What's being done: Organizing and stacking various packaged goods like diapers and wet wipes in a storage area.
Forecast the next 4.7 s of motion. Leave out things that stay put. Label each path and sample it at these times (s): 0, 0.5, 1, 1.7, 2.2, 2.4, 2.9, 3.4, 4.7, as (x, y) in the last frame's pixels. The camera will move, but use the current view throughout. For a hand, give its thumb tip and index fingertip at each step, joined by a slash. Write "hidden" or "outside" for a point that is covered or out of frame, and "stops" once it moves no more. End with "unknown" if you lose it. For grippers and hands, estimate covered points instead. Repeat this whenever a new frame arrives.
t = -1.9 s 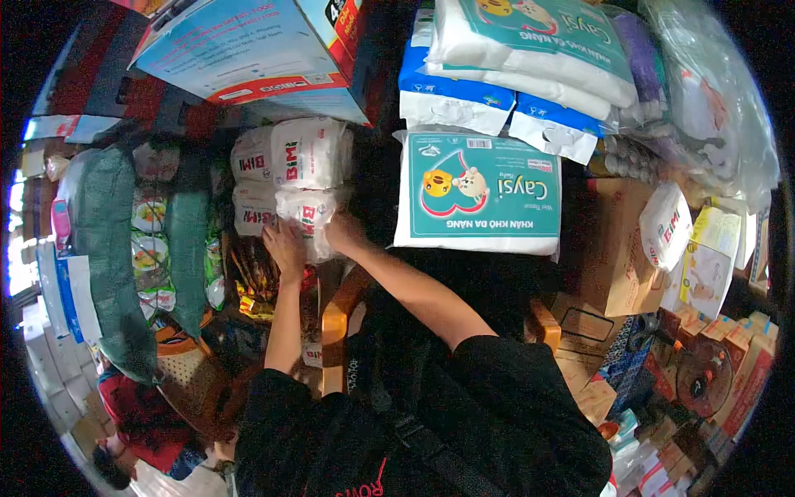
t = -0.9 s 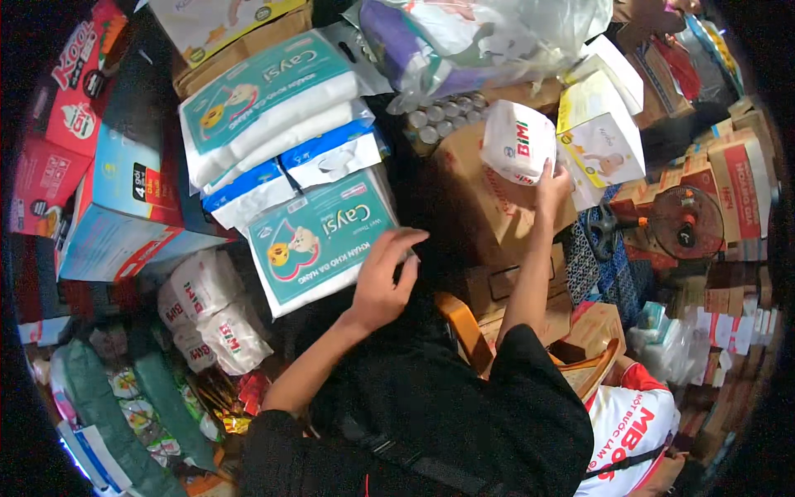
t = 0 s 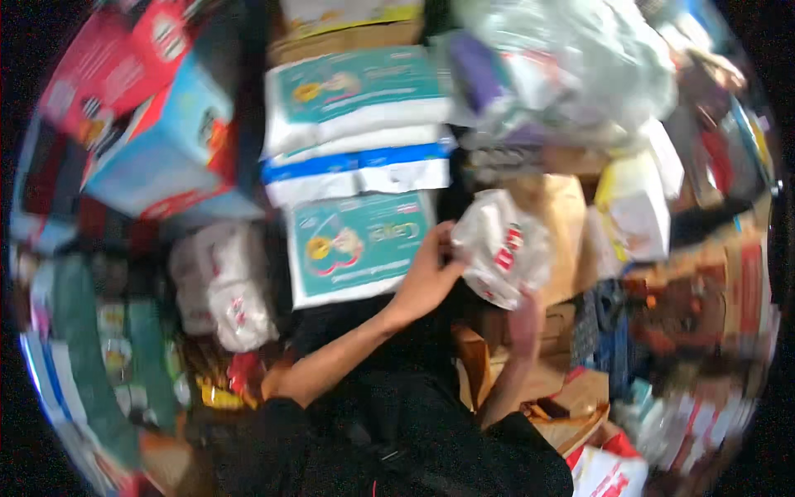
white BiMi diaper pack: (502, 248) (303, 259) (215, 256) (226, 251) (220, 250) stops
teal Caysi wipes pack: (358, 89) (358, 89) (358, 89) (358, 89) (358, 89) (358, 89) (351, 89) (440, 151) (575, 220)
left hand: (465, 258)/(450, 224) (251, 279)/(243, 266) (187, 279)/(185, 275) (222, 255)/(208, 239) (270, 241)/(255, 213) (269, 147)/(245, 124) (277, 116)/(279, 108) (367, 191)/(342, 142) (503, 286)/(512, 250)
right hand: (520, 288)/(524, 268) (325, 298)/(338, 246) (220, 282)/(232, 237) (215, 289)/(220, 250) (427, 204)/(433, 186) (453, 119)/(468, 105) (418, 88)/(423, 95) (519, 192)/(529, 189) (554, 238)/(574, 221)

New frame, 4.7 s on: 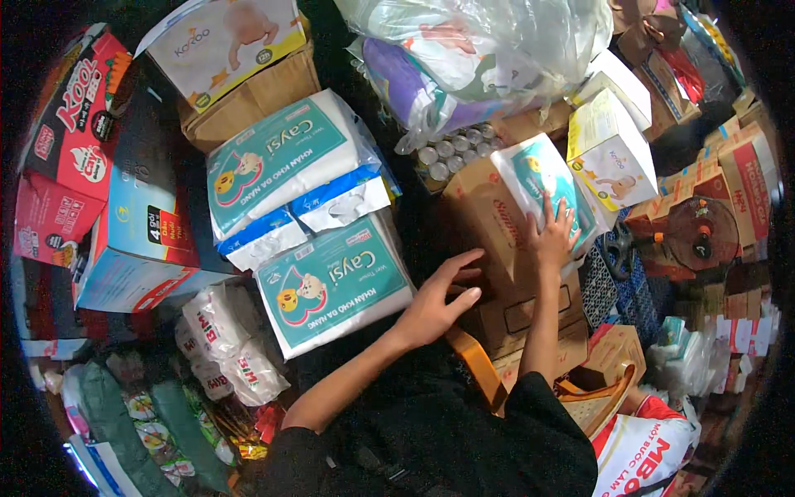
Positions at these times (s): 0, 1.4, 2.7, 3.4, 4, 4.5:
teal Caysi wipes pack: (547, 193) (541, 211) stops
teal Caysi wipes pack: (281, 159) (339, 179) (557, 194) (558, 191) (589, 228) (589, 228)
blue Koroo diaper pack: (261, 237) (261, 237) (261, 237) (261, 237) (261, 237) (252, 202)
left hand: (477, 294)/(478, 253) (280, 236)/(251, 208) (516, 173)/(513, 137) (407, 226)/(411, 198) (300, 308)/(270, 282) (221, 233)/(206, 229)
right hand: (532, 215)/(549, 191) (415, 184)/(433, 158) (552, 242)/(592, 244) (554, 233)/(607, 242) (397, 258)/(415, 223) (297, 205)/(304, 168)

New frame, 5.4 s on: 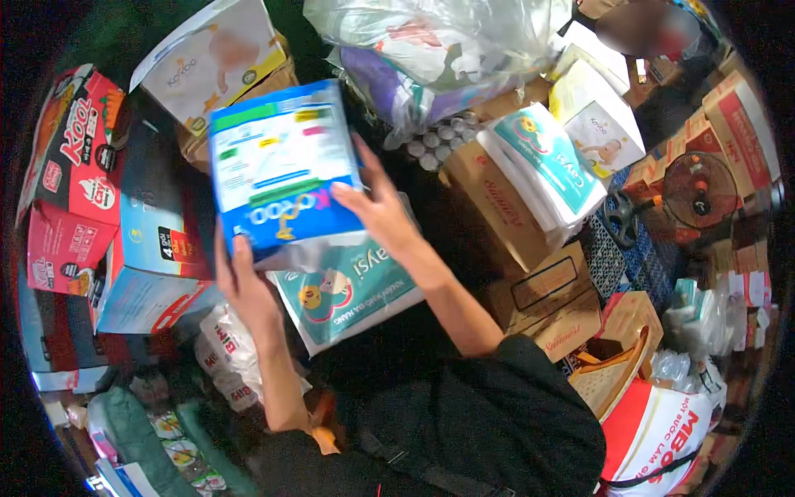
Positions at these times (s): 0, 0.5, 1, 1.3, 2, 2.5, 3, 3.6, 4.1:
blue Koroo diaper pack: (286, 171) (540, 147) (546, 137) (543, 135) (524, 120) stops
blue Koroo diaper pack: (323, 168) (323, 168) (323, 168) (323, 168) (328, 169) (326, 136) (576, 161) (590, 203) (584, 184)
left hand: (236, 237)/(227, 219) (504, 158)/(493, 125) (511, 152)/(505, 115) (446, 167)/(435, 125) (302, 184)/(284, 177) (304, 174)/(282, 158) (545, 185)/(523, 113) (576, 199)/(579, 173) (569, 177)/(563, 150)
right hand: (332, 188)/(353, 143) (570, 169)/(581, 163) (536, 156)/(586, 151) (490, 148)/(538, 128) (348, 147)/(352, 134) (361, 130)/(368, 100) (598, 210)/(623, 188) (605, 226)/(613, 222) (601, 205)/(610, 207)

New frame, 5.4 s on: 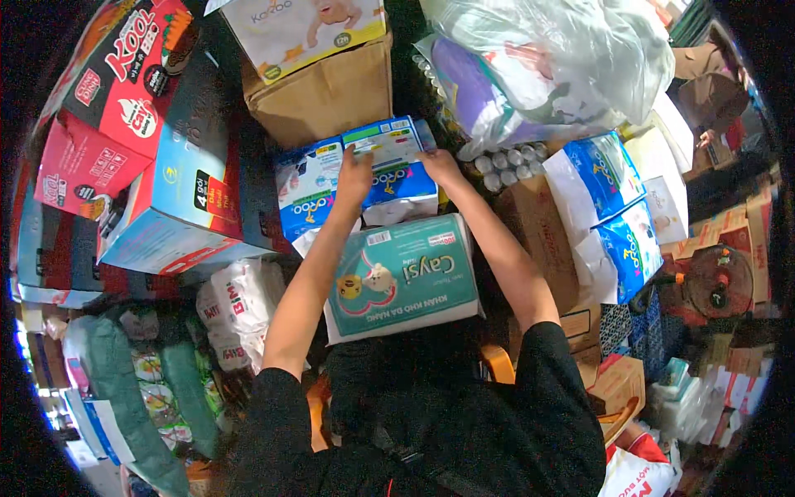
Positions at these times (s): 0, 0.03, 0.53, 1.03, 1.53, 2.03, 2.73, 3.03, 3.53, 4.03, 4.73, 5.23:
blue Koroo diaper pack: (390, 165) (390, 166) (391, 155) (473, 147) (631, 201) (629, 178) (621, 172) stops
blue Koroo diaper pack: (308, 190) (308, 190) (308, 190) (308, 190) (308, 190) (308, 190) (308, 190) (308, 190) (315, 187) (307, 150) (494, 186) (648, 277)
left hand: (368, 153)/(354, 144) (368, 152)/(353, 144) (358, 144)/(336, 142) (427, 161)/(402, 127) (609, 196)/(595, 154) (603, 175)/(609, 130) (575, 173)/(584, 129) (398, 158)/(388, 125) (292, 201)/(282, 191) (291, 191)/(260, 166) (452, 225)/(419, 168) (619, 306)/(646, 261)
right hand: (417, 151)/(423, 159) (416, 152)/(422, 160) (417, 132)/(425, 126) (529, 144)/(532, 135) (659, 235)/(667, 223) (625, 199)/(660, 203) (615, 189)/(667, 199) (429, 182)/(456, 144) (331, 193)/(341, 168) (343, 173)/(368, 137) (537, 239)/(572, 209) (645, 332)/(658, 319)

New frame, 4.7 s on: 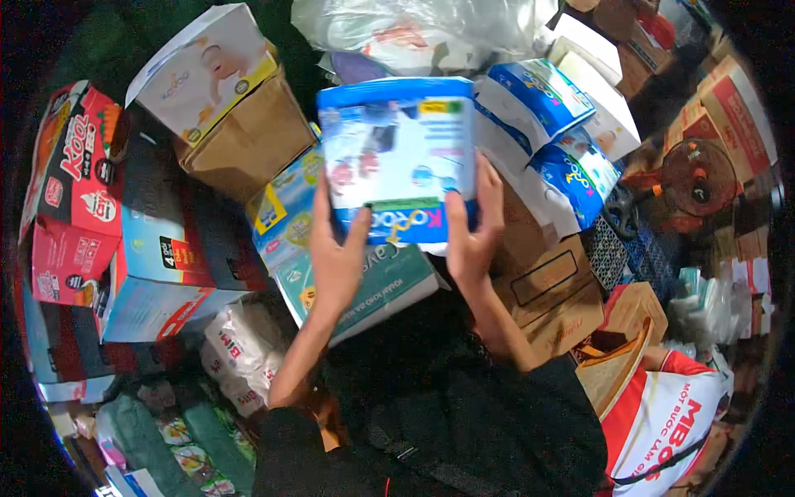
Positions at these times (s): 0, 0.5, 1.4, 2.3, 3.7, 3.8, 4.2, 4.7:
white BiMi diaper pack: (241, 335) (241, 335) (241, 335) (241, 335) (243, 339) (243, 338) (242, 343) (225, 357)
blue Koroo diaper pack: (397, 162) (601, 191) (597, 163) (597, 161) (588, 178) stops
left hand: (367, 209)/(325, 171) (568, 228)/(576, 171) (556, 155)/(574, 114) (517, 163)/(532, 120) (242, 371)/(239, 370) (241, 371)/(240, 371) (237, 376)/(233, 376) (214, 397)/(210, 389)
right hand: (451, 193)/(478, 152) (619, 247)/(631, 230) (591, 191)/(630, 179) (609, 179)/(635, 173) (268, 363)/(271, 338) (267, 360)/(273, 338) (263, 353)/(269, 324) (271, 394)/(267, 342)

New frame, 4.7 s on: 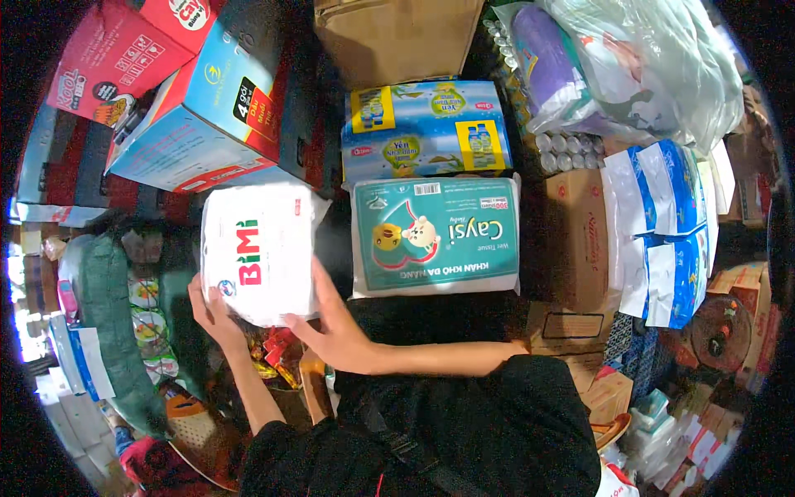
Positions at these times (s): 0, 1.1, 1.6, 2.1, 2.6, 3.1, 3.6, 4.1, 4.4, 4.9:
white BiMi diaper pack: (258, 255) (374, 115) stops
white BiMi diaper pack: (285, 292) (285, 292) (285, 292) (294, 289) (286, 296) (239, 258) (435, 94) (456, 109) (456, 108) (453, 100)
left hand: (213, 286)/(212, 273) (347, 141)/(333, 122) (261, 229)/(255, 216) (267, 291)/(257, 286) (256, 301)/(253, 297) (190, 298)/(193, 276) (394, 112)/(376, 78) (433, 112)/(419, 80) (435, 117)/(414, 85) (326, 146)/(322, 122)
right hand: (289, 316)/(312, 254) (400, 127)/(409, 91) (301, 187)/(309, 140) (298, 288)/(304, 274) (298, 286)/(303, 284) (281, 322)/(270, 268) (468, 102)/(487, 66) (481, 112)/(488, 87) (478, 113)/(483, 97) (441, 111)/(460, 82)

